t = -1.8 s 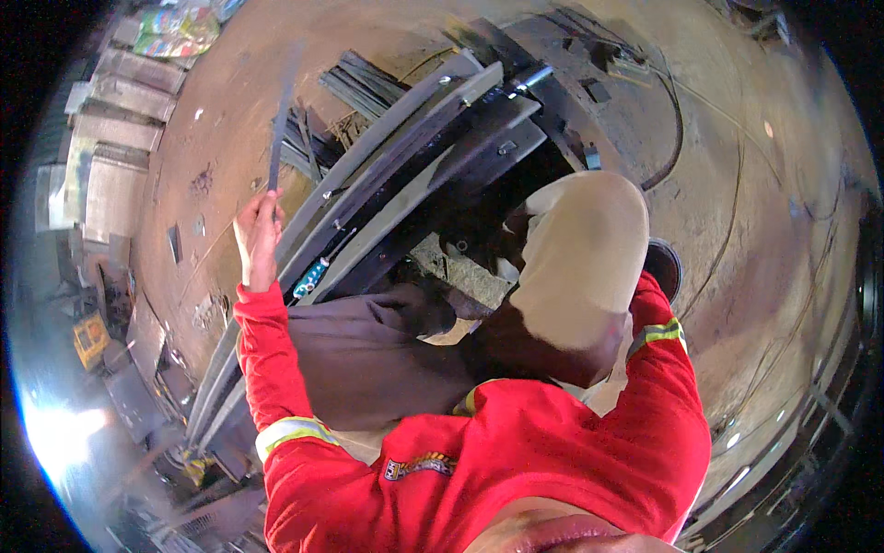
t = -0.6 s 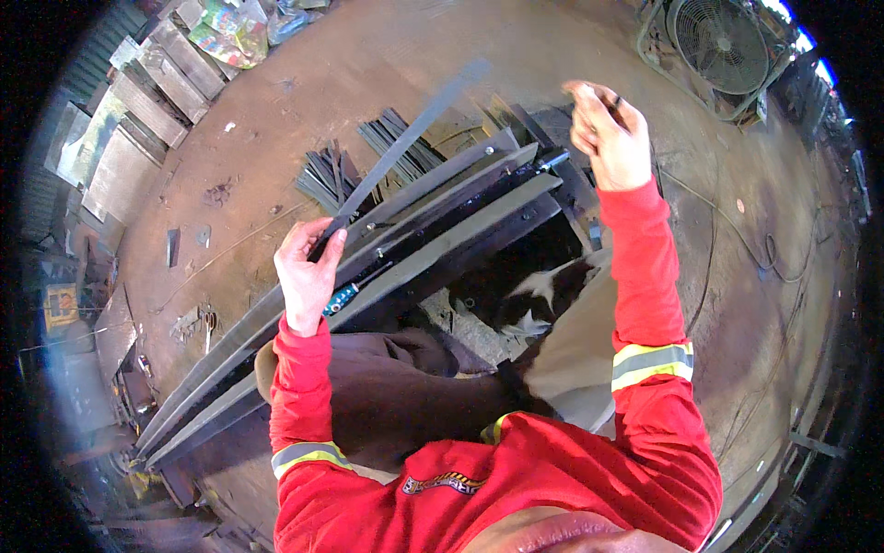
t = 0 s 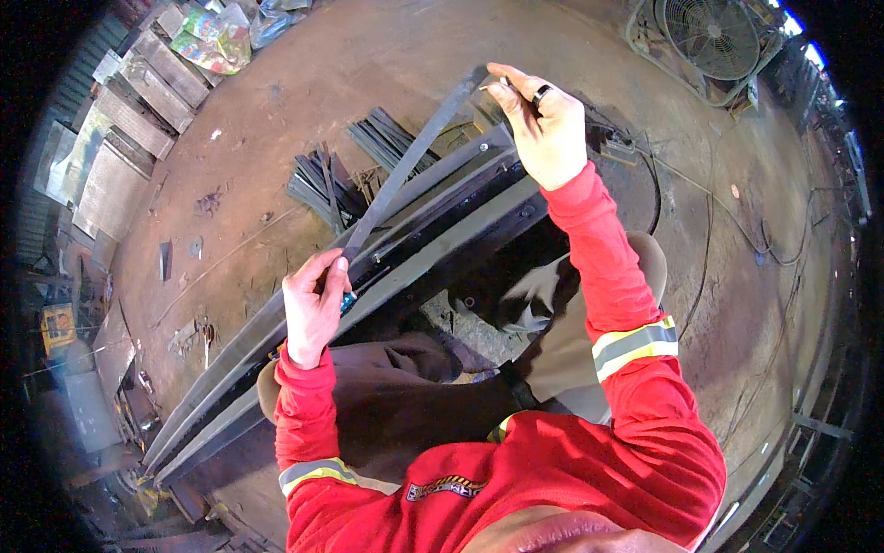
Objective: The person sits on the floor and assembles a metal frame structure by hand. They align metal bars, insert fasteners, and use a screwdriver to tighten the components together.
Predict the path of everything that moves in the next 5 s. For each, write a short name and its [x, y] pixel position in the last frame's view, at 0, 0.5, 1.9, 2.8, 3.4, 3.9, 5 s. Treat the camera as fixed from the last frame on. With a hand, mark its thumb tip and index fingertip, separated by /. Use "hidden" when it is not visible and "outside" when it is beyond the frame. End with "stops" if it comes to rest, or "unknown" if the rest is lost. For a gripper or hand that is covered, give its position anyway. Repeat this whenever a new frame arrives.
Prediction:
flat dark metal strip: [407, 163] [411, 172] [311, 205] [315, 206] [343, 215] [409, 222] [449, 223]
small silver bolt: hidden hidden [395, 236] [372, 279] [381, 302] [349, 318] [391, 275]
left hand: [340, 262]/[344, 256] [347, 261]/[350, 257] [337, 238]/[344, 233] [349, 243]/[356, 236] [357, 254]/[367, 245] [369, 278]/[386, 273] [389, 273]/[385, 267]
right hand: [492, 89]/[494, 70] [487, 96]/[493, 69] [397, 243]/[394, 226] [385, 292]/[380, 285] [424, 229]/[379, 207] [472, 145]/[457, 125] [519, 176]/[518, 163]

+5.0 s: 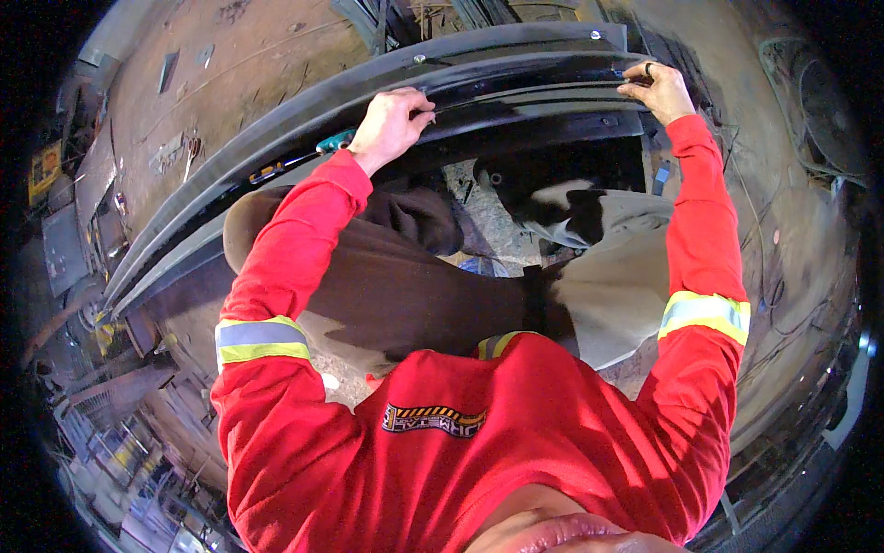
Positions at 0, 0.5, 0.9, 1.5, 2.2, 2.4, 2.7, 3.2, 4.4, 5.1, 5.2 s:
left hand: [430, 115]/[428, 107] [431, 117]/[427, 110] [433, 114]/[428, 106] [433, 114]/[428, 107] [432, 120]/[426, 115] [435, 128]/[427, 118] [436, 143]/[431, 116] [437, 147]/[432, 125] [442, 148]/[434, 124] [593, 109]/[596, 85] [594, 115]/[594, 95]
right hand: [622, 85]/[626, 72] [622, 83]/[620, 76] [618, 85]/[618, 78] [621, 89]/[622, 83] [621, 104]/[622, 88] [628, 119]/[621, 89] [626, 117]/[622, 92] [626, 116]/[623, 97] [622, 113]/[614, 91] [605, 100]/[604, 101] [604, 105]/[607, 106]

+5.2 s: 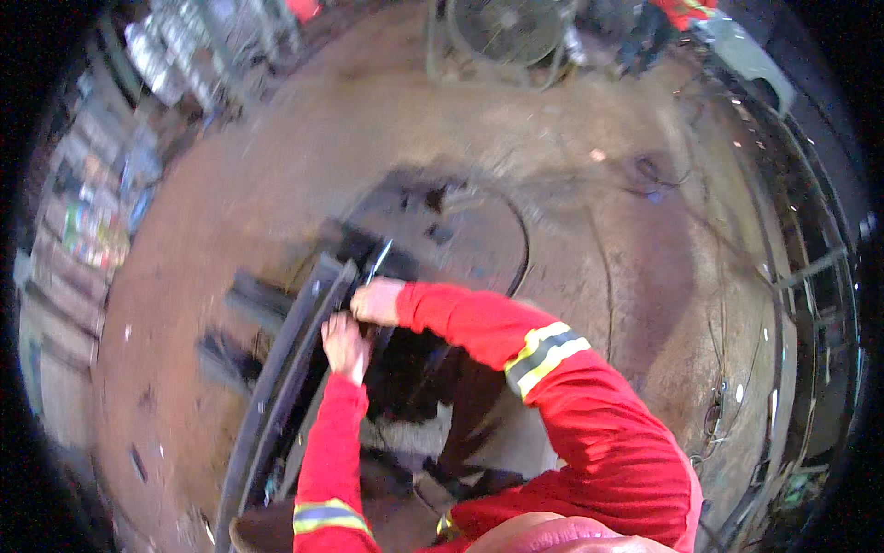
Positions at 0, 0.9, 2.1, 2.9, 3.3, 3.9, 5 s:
flat dark metal strip: hidden hidden [329, 366] [294, 387] stops
long grey metal slat: [252, 457] [252, 457] [252, 457] [251, 459] [250, 459] [242, 428] [240, 444]
long grey metal slat: [301, 442] [301, 442] [284, 467] [292, 437] [292, 437] [292, 437] [258, 463]
left hand: [367, 325]/[353, 315] [366, 319]/[363, 312] [306, 437]/[303, 433] [297, 445]/[257, 406] [293, 445]/[257, 403] [274, 432]/[251, 390] [286, 427]/[273, 421]
right hand: [363, 313]/[365, 311] [373, 303]/[370, 300] [380, 301]/[365, 296] [323, 382]/[275, 365] [322, 379]/[273, 363] [308, 369]/[263, 350] [290, 417]/[286, 410]

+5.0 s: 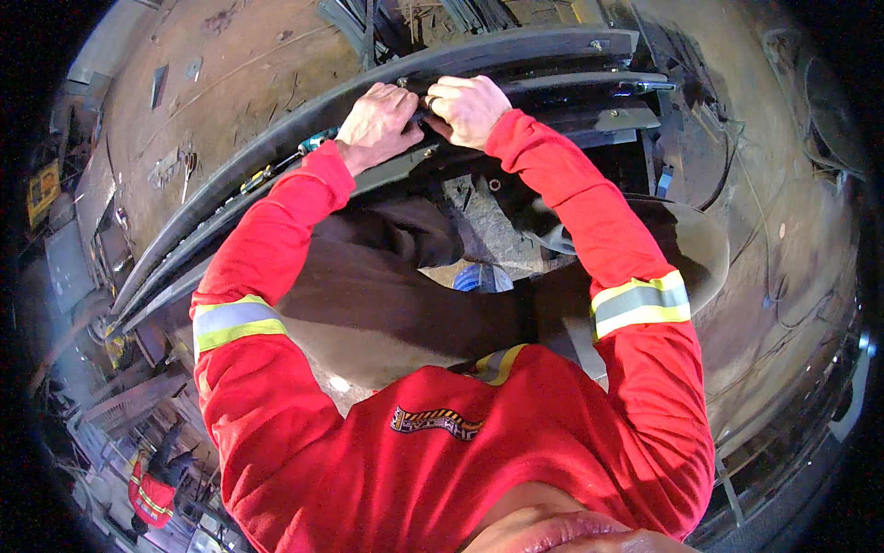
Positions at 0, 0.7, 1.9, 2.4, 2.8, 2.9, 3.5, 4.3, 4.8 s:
flat dark metal strip: hidden hidden hidden hidden hidden hidden [343, 95] [311, 70] [358, 31]
long grey metal slat: [338, 144] [344, 153] [349, 163] stops
left hand: [415, 128]/[408, 110] [345, 73]/[340, 73] [311, 130]/[312, 112] [313, 129]/[320, 108] [295, 142]/[296, 123] [283, 155]/[283, 138] [281, 167]/[290, 133] [217, 70]/[217, 77] [198, 118]/[204, 129]
right hand: [432, 122]/[436, 111] [432, 133]/[432, 113] [469, 54]/[474, 48] [479, 53]/[471, 47] [479, 60]/[473, 49] [480, 61]/[476, 48] [478, 59]/[472, 42] [422, 52]/[419, 56] [542, 17]/outside

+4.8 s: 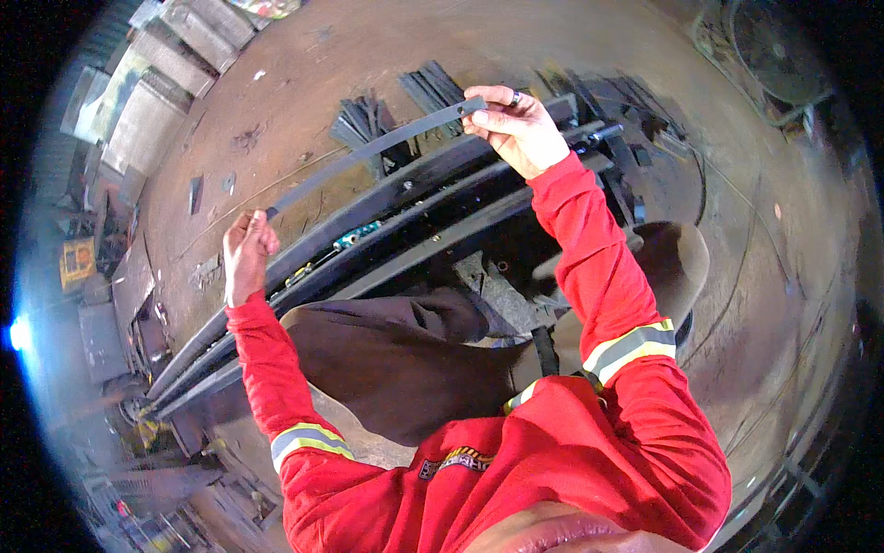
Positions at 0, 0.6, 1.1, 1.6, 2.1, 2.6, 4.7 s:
flat dark metal strip: [370, 148] [516, 223] [476, 214] [486, 207] [480, 210] [462, 222] [453, 200]
long grey metal slat: [366, 249] [366, 249] [366, 249] [366, 249] [366, 249] [371, 272] [367, 262]
left hand: [258, 210]/[262, 221] [450, 276]/[445, 272] [451, 273]/[445, 276] [454, 264]/[446, 270] [449, 265]/[442, 269] [438, 259]/[430, 263] [435, 237]/[432, 218]
right hand: [482, 113]/[473, 93] [599, 186]/[606, 181] [540, 182]/[542, 175] [543, 174]/[551, 164] [540, 172]/[550, 163] [501, 201]/[510, 195] [472, 200]/[469, 193]

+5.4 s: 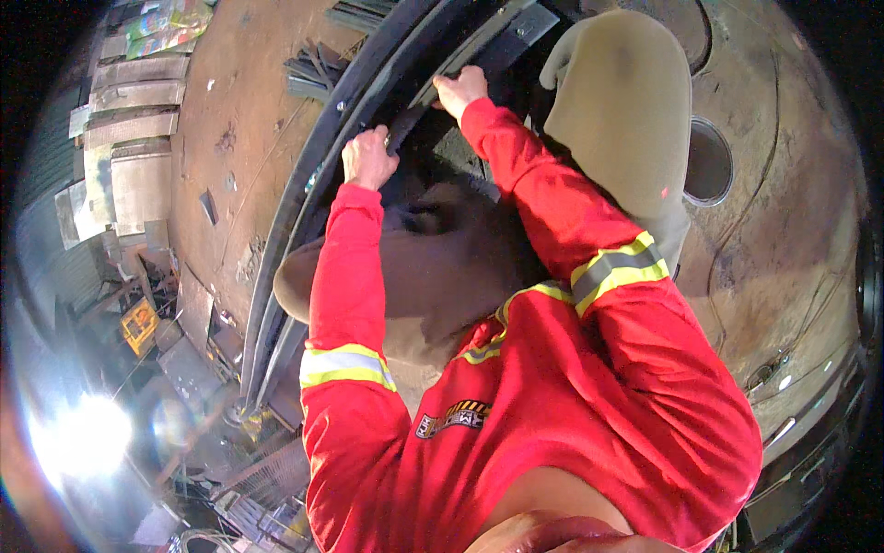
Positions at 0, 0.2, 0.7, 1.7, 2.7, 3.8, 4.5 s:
teal-handled screwdriver: hidden hidden hidden hidden [272, 157] [332, 228] hidden
long grey metal slat: [345, 187] [344, 183] [341, 185] [313, 200] [311, 194] [325, 182] [326, 174]
left hand: [390, 153]/[382, 134] [391, 158]/[384, 137] [391, 161]/[384, 138] [303, 164]/[302, 170] [257, 182]/[257, 186] [316, 253]/[307, 247] [395, 136]/[386, 123]
right hand: [431, 76]/[439, 82] [434, 80]/[447, 83] [433, 79]/[452, 90] [420, 56]/[437, 65] [422, 54]/[442, 61] [432, 63]/[443, 62] [451, 68]/[455, 70]

